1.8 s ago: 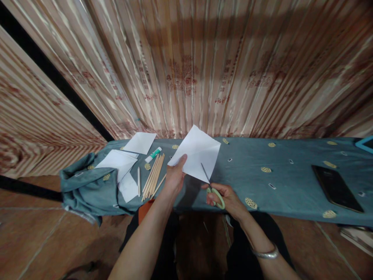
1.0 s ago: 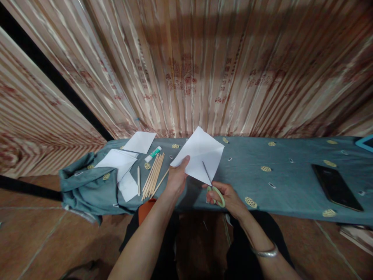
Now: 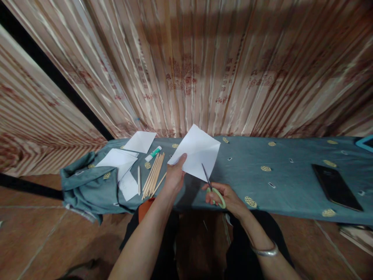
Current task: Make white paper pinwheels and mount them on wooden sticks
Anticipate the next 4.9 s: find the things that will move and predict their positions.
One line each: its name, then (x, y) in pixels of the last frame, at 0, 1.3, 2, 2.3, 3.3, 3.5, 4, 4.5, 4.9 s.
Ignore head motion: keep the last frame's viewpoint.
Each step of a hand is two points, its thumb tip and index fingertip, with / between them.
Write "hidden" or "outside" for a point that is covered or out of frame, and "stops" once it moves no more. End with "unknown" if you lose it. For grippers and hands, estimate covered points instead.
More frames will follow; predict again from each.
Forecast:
white square paper with diagonal creases: (196, 152) (215, 176) (212, 167) (198, 153) (192, 148) stops
green-handled scissors: (212, 188) (240, 172) (237, 171) (223, 182) (209, 194) stops
left hand: (189, 154)/(186, 151) (207, 168)/(207, 166) (217, 178)/(211, 171) (201, 163)/(196, 157) (195, 159)/(191, 155) stops
right hand: (206, 194)/(203, 191) (227, 178)/(230, 174) (223, 175)/(226, 171) (216, 185)/(211, 181) (201, 200)/(198, 197) stops

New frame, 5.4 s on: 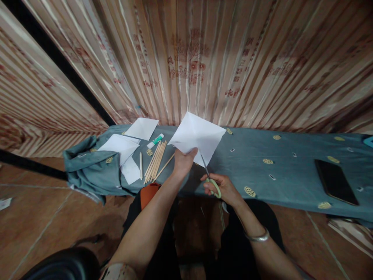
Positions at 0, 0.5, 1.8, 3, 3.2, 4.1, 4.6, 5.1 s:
white square paper with diagonal creases: (197, 137) (199, 140) (202, 142) (207, 146) stops
left hand: (197, 149)/(194, 144) (199, 150)/(196, 145) (202, 154)/(199, 149) (205, 159)/(202, 154) stops

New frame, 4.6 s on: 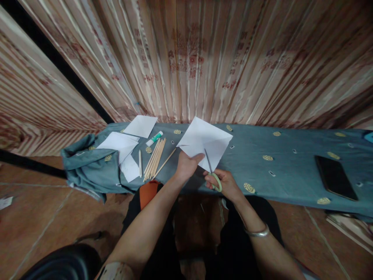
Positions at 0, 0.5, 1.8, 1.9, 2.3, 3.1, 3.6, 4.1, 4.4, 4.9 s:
white square paper with diagonal creases: (205, 142) (204, 142) (216, 162) (219, 155) (218, 149) (199, 133) (199, 133) (199, 133) (197, 133) (200, 135)
green-handled scissors: (212, 172) (212, 172) (243, 160) (247, 158) (246, 157) (216, 174) stops
left hand: (204, 155)/(200, 150) (204, 154)/(201, 150) (211, 164)/(209, 162) (210, 153)/(210, 153) (211, 152)/(209, 147) (189, 135)/(186, 131) (189, 137)/(185, 132) (188, 138)/(186, 132) (187, 137)/(184, 131) (190, 139)/(188, 135)
right hand: (204, 178)/(204, 178) (203, 178)/(204, 178) (229, 161)/(230, 158) (233, 158)/(234, 155) (232, 155)/(231, 153) (211, 179)/(205, 178) stops

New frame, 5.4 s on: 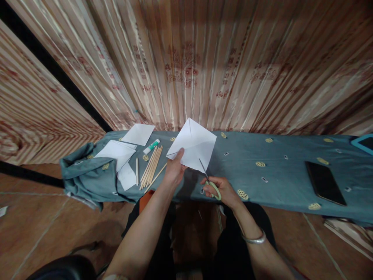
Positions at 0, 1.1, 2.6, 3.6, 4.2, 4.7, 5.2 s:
white square paper with diagonal creases: (194, 145) (199, 148) (201, 150) (203, 166) (211, 158) (201, 156) (184, 140)
green-handled scissors: (208, 180) (211, 180) (210, 179) (239, 167) (238, 166) (227, 168) (209, 179)
left hand: (185, 149)/(182, 145) (190, 152)/(188, 149) (191, 153)/(189, 149) (195, 160)/(193, 157) (195, 155)/(203, 156) (206, 163)/(199, 153) (186, 150)/(179, 140)
right hand: (201, 189)/(202, 187) (202, 187)/(202, 182) (201, 187)/(204, 185) (225, 170)/(230, 164) (224, 167)/(226, 164) (215, 166)/(215, 165) (200, 185)/(199, 180)

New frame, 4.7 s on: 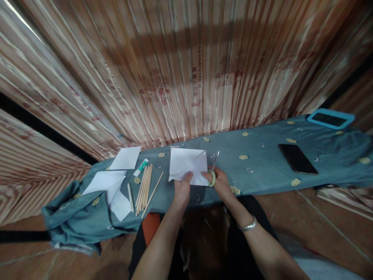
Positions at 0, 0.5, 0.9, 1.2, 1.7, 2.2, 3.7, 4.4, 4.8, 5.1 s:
white square paper with diagonal creases: (188, 166) (169, 155) (174, 157) (177, 157) (178, 158) (178, 158) (182, 160) (184, 161) stops
green-handled scissors: (213, 170) (200, 185) (199, 189) (199, 189) (200, 190) (199, 189) (199, 186) stops
left hand: (193, 171)/(185, 163) (173, 164)/(164, 156) (177, 165)/(169, 157) (179, 167)/(172, 158) (180, 167)/(173, 157) (178, 168)/(171, 157) (182, 170)/(175, 159) (183, 171)/(177, 160) stops
right hand: (202, 172)/(203, 170) (192, 194)/(192, 189) (191, 197)/(190, 193) (192, 196)/(190, 192) (192, 196)/(190, 193) (192, 198)/(192, 194) stops

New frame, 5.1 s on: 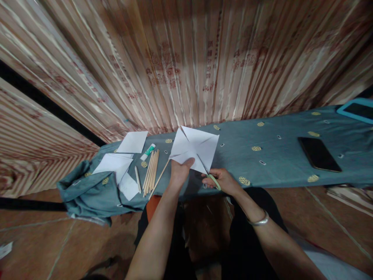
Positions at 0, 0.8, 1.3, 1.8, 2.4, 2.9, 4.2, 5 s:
white square paper with diagonal creases: (195, 148) (196, 149) (197, 150) (195, 150) (194, 156) (203, 165) stops
green-handled scissors: (209, 173) (209, 172) (210, 173) (209, 173) (232, 162) (233, 157) (232, 161) (232, 161)
green and white glue stick: (148, 152) (148, 152) (148, 152) (148, 152) (148, 152) (148, 152) (148, 152) (160, 158)
left hand: (194, 158)/(187, 146) (196, 160)/(191, 149) (196, 160)/(191, 148) (194, 159)/(188, 148) (194, 163)/(191, 158) (202, 170)/(199, 162) (149, 157)/(148, 152) (164, 162)/(161, 160)
right hand: (201, 183)/(201, 178) (201, 181)/(204, 181) (202, 182)/(205, 181) (202, 182)/(204, 181) (232, 169)/(237, 159) (234, 165)/(239, 156) (236, 163)/(234, 161) (234, 164)/(233, 164)

